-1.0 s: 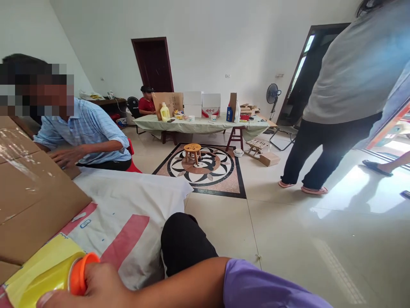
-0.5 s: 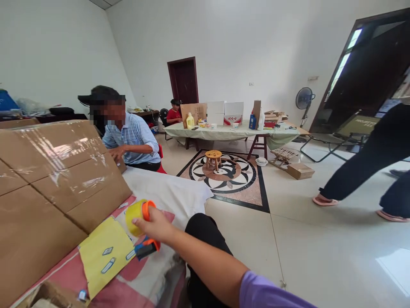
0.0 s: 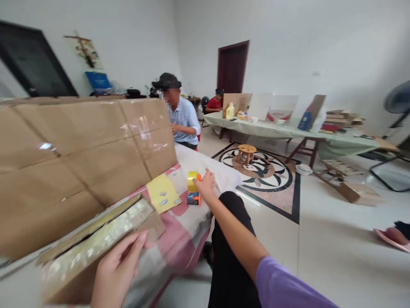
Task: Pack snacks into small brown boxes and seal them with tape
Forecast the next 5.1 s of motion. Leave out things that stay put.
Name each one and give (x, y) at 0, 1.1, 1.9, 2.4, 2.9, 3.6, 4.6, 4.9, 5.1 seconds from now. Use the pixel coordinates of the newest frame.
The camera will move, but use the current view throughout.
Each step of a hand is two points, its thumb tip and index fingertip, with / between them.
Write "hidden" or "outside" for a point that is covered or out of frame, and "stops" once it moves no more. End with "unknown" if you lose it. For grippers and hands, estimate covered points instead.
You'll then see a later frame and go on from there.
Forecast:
small brown box with tape-covered top: (99, 252) (98, 251) (117, 243) (116, 241) (116, 237) (93, 253) (92, 255) (95, 251) (96, 252)
small white and blue sticker: (160, 209) (160, 209) (160, 209) (160, 209) (160, 209) (160, 209) (160, 209) (160, 209) (144, 214)
right hand: (194, 180)/(201, 172) (142, 236)/(144, 234) (109, 220)/(113, 222) (122, 207)/(127, 187) (168, 179)/(167, 180) (160, 198)/(163, 193) (170, 194)/(166, 195) (149, 210)/(143, 209) (143, 214)/(142, 216)

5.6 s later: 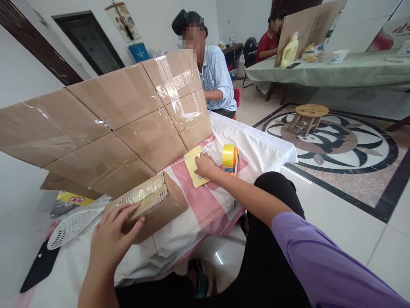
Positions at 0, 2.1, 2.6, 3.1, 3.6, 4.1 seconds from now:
small white and blue sticker: hidden hidden (188, 166) (182, 180) (178, 193) (176, 191)
right hand: (196, 169)/(197, 164) (204, 158)/(201, 160) (189, 166)/(188, 164) (185, 179)/(183, 180) (180, 192)/(178, 192) (178, 191)/(175, 193)

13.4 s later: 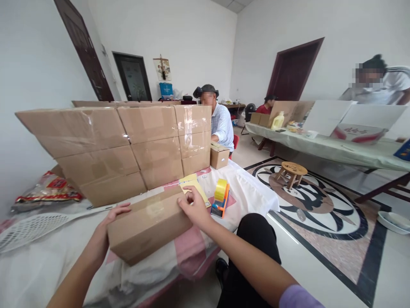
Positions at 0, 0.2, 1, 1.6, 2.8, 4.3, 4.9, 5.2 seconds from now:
orange and blue tape dispenser with yellow tape: (220, 198) (220, 198) (220, 198) (220, 198) (220, 197) (208, 207) (196, 217) (196, 221)
small plain brown cardboard box: (151, 225) (151, 227) (156, 219) (160, 220) (160, 218) (162, 211) (154, 216) (154, 216)
left hand: (116, 210)/(128, 214) (113, 212)/(127, 212) (153, 229)/(150, 212) (151, 229)/(153, 214) (152, 227)/(153, 214) (165, 230)/(164, 210) (191, 250)/(194, 234) (192, 251)/(197, 237)
right hand: (179, 200)/(182, 191) (178, 199)/(181, 188) (178, 200)/(177, 187) (178, 201)/(178, 187) (222, 183)/(222, 185) (209, 192)/(205, 192) (199, 198)/(197, 206) (196, 198)/(195, 207)

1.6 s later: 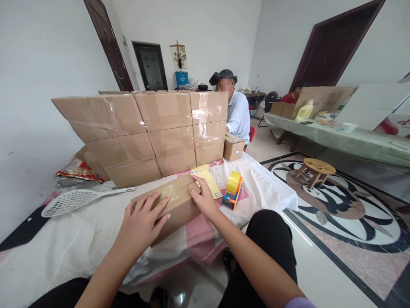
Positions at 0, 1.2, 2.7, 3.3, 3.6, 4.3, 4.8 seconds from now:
orange and blue tape dispenser with yellow tape: (233, 190) (233, 190) (221, 197) (209, 205) (209, 208) (210, 211) (212, 215)
small plain brown cardboard box: (173, 205) (173, 203) (176, 197) (168, 201) stops
left hand: (165, 212)/(167, 199) (166, 211)/(167, 198) (177, 215)/(178, 196) (202, 237)/(205, 222) (203, 238)/(208, 226) (208, 244)/(210, 224) (207, 241)/(211, 226)
right hand: (191, 189)/(191, 176) (236, 175)/(236, 178) (222, 183)/(218, 183) (212, 188)/(210, 196) (209, 188)/(207, 197) (210, 187)/(206, 193) (212, 192)/(209, 195)

